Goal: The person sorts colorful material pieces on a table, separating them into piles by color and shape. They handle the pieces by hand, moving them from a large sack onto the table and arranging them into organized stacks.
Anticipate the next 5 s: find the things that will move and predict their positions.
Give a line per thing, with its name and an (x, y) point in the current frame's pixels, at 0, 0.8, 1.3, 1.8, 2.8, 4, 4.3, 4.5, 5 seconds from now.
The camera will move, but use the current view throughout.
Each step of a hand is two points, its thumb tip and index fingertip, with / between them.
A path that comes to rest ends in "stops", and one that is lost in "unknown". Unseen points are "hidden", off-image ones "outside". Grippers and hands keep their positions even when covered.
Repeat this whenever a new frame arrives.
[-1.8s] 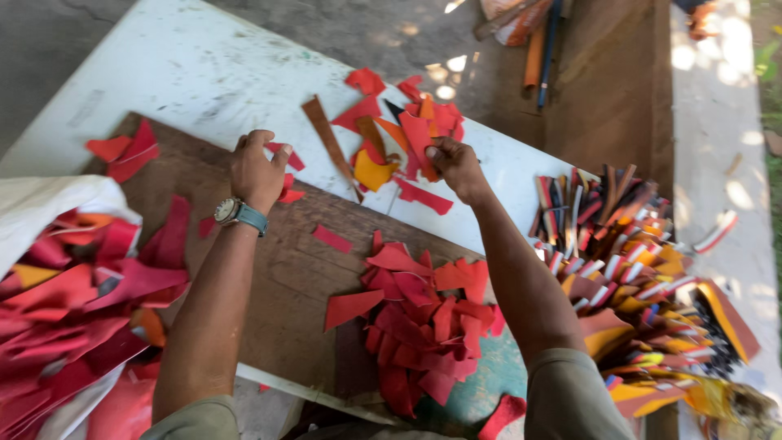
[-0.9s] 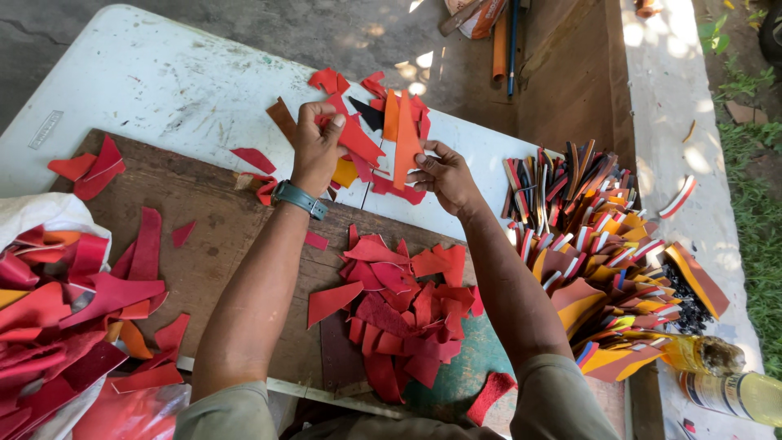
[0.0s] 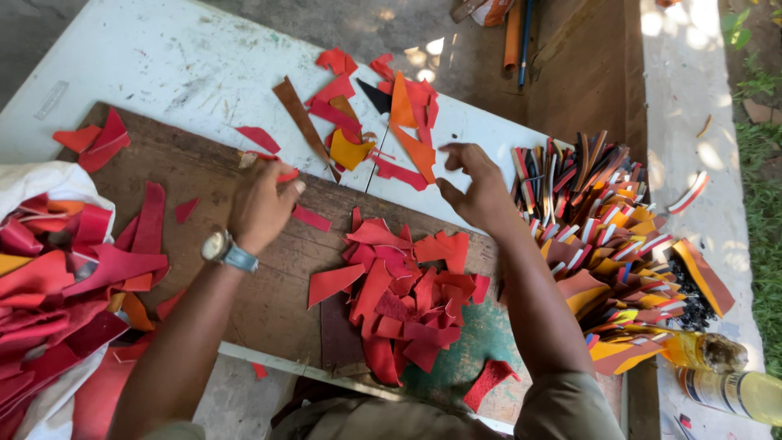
yellow leather scrap: (348, 150) (329, 129) (338, 129) hidden hidden (258, 118) stops
flared red leather scrap: (335, 90) (335, 90) hidden hidden hidden (322, 88) (316, 72) (339, 89) hidden
broad red leather scrap: hidden hidden hidden (346, 130) (352, 145) (406, 294) stops
small curled red leather scraps: (286, 176) (265, 162) stops
left hand: (302, 183)/(289, 174) (319, 115)/(313, 104) (325, 108)/(316, 105) (263, 91)/(255, 93) (301, 72)/(296, 70) (316, 98)/(304, 84) (303, 76)/(299, 69) (321, 90)/(321, 79) (342, 218)/(348, 202)
right hand: (438, 182)/(442, 150) (430, 352)/(449, 350) (406, 196)/(407, 174) (389, 168)/(387, 133) (365, 155)/(364, 149) (396, 248)/(391, 219) (430, 253)/(424, 226) (433, 249)/(426, 225) (425, 245)/(422, 223)

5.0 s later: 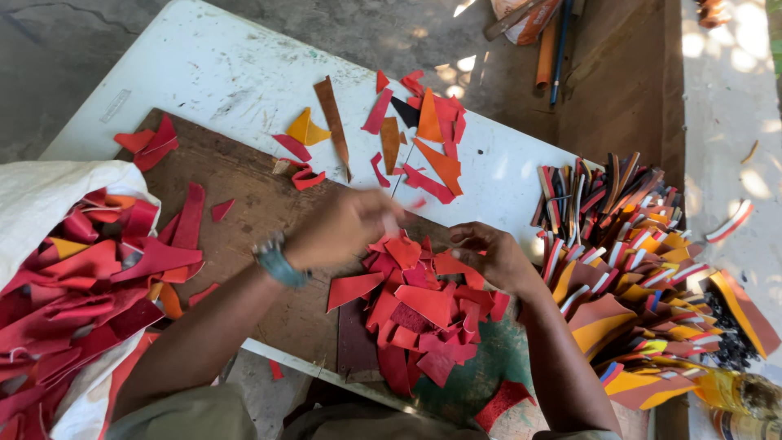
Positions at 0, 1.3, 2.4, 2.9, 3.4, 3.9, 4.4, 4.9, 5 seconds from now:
yellow leather scrap: (305, 128) (305, 128) (305, 128) (305, 128) (428, 57) hidden hidden hidden hidden
long orange leather scrap: (441, 166) (441, 166) (441, 166) (442, 151) (445, 92) hidden hidden hidden hidden
pile of red leather scraps: (425, 312) (425, 312) (425, 312) (425, 312) (425, 312) (425, 312) (425, 312) (463, 287) (457, 284)
red triangular leather scrap: (352, 290) (352, 290) (352, 290) (352, 290) (352, 290) (352, 290) (352, 290) (394, 273) (403, 269)
long brown leather strip: (332, 122) (332, 122) (332, 122) (332, 122) (438, 22) hidden hidden hidden hidden
pink rectangular leather scrap: (343, 221) (343, 221) (343, 221) (359, 160) (395, 114) hidden hidden hidden hidden
short tan leather scrap: (390, 143) (390, 143) (390, 143) (390, 143) (430, 77) hidden hidden hidden hidden
small curled red leather scraps: (307, 178) (305, 75) (360, 55) stops
notched pink leather strip: (428, 185) (428, 185) (428, 185) (435, 182) (440, 129) (429, 129) (477, 121) stops
left hand: (381, 220)/(387, 206) (291, 152)/(274, 133) (351, 247)/(320, 185) (366, 169)/(329, 108) (409, 122)/(377, 76) (431, 132)/(413, 90) (387, 263)/(376, 190) (427, 334)/(439, 253) (418, 330)/(430, 238)
right hand: (455, 256)/(453, 236) (463, 247)/(465, 231) (458, 231)/(482, 179) (422, 207)/(459, 158) (431, 148)/(457, 109) (483, 217)/(486, 194) (579, 367)/(601, 334) (506, 360)/(524, 330) (509, 370)/(528, 330)

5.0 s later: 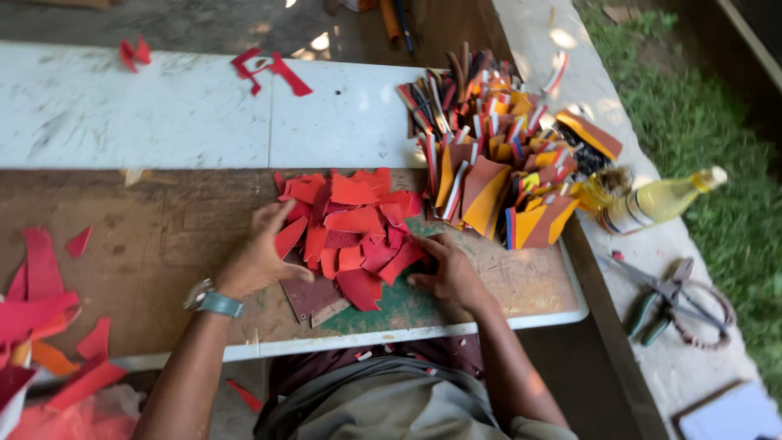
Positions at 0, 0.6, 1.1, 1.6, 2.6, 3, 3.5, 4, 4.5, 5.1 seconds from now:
pile of red leather scraps: (348, 230) (362, 216) (363, 226) (357, 215) (350, 201) (324, 192) (320, 199) stops
maroon rectangular template: (314, 297) (314, 297) (314, 297) (314, 297) (329, 253) (340, 239) (342, 290) (347, 302) (341, 300) (311, 329)
yellow and brown leather panel: (484, 196) (484, 196) (484, 196) (484, 196) (484, 196) (484, 196) (484, 196) (465, 189) (456, 153) (404, 197)
red triangular leather scrap: (290, 237) (279, 243) (287, 244) (292, 281) (271, 253) (258, 256) (232, 263) stops
left hand: (317, 281)/(296, 196) (381, 229)/(365, 192) (298, 252)/(265, 232) (296, 258)/(271, 231) (289, 259)/(275, 237) (305, 237)/(310, 234) (347, 349)/(349, 348) (342, 321)/(319, 274) (324, 270)/(301, 243) (292, 281)/(288, 270)
right hand: (415, 278)/(416, 237) (435, 267)/(442, 245) (399, 303)/(401, 282) (359, 297)/(348, 271) (376, 281)/(357, 261) (388, 275)/(395, 238) (414, 230)/(397, 212) (466, 183)/(463, 149) (487, 148)/(489, 141) (435, 193)/(444, 164)

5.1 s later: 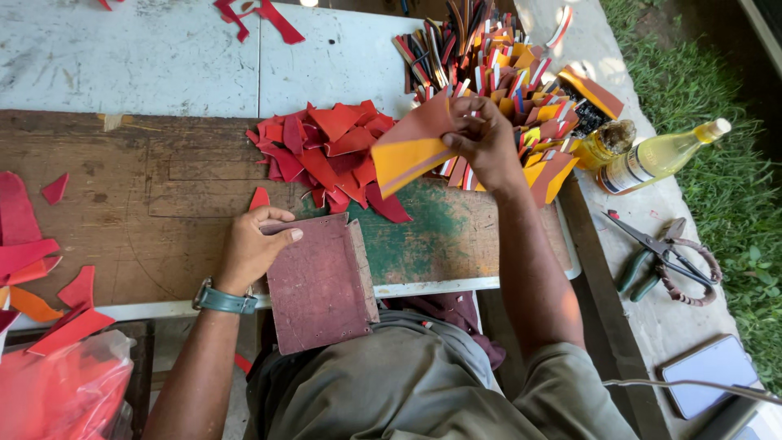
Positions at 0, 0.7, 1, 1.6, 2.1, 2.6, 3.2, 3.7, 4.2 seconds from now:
maroon rectangular template: (320, 281) (348, 277) (338, 300) (304, 295) (250, 273) (228, 260) (249, 253) stops
yellow and brown leather panel: (413, 144) (422, 168) (346, 246) (319, 240) (248, 256) (217, 250) (242, 249) (250, 246) (253, 249)
left hand: (298, 235)/(292, 223) (337, 220)/(334, 208) (302, 224)/(316, 224) (236, 250)/(262, 239) (205, 234)/(215, 217) (190, 245)/(172, 223) (223, 245)/(214, 238) (227, 238)/(217, 233) (231, 244)/(220, 234)
right hand: (445, 138)/(455, 108) (432, 135)/(441, 106) (328, 217)/(313, 186) (356, 239)/(360, 233) (271, 221)/(273, 223) (290, 193)/(275, 184) (248, 315)/(218, 298) (255, 311)/(227, 292) (257, 315)/(229, 296)

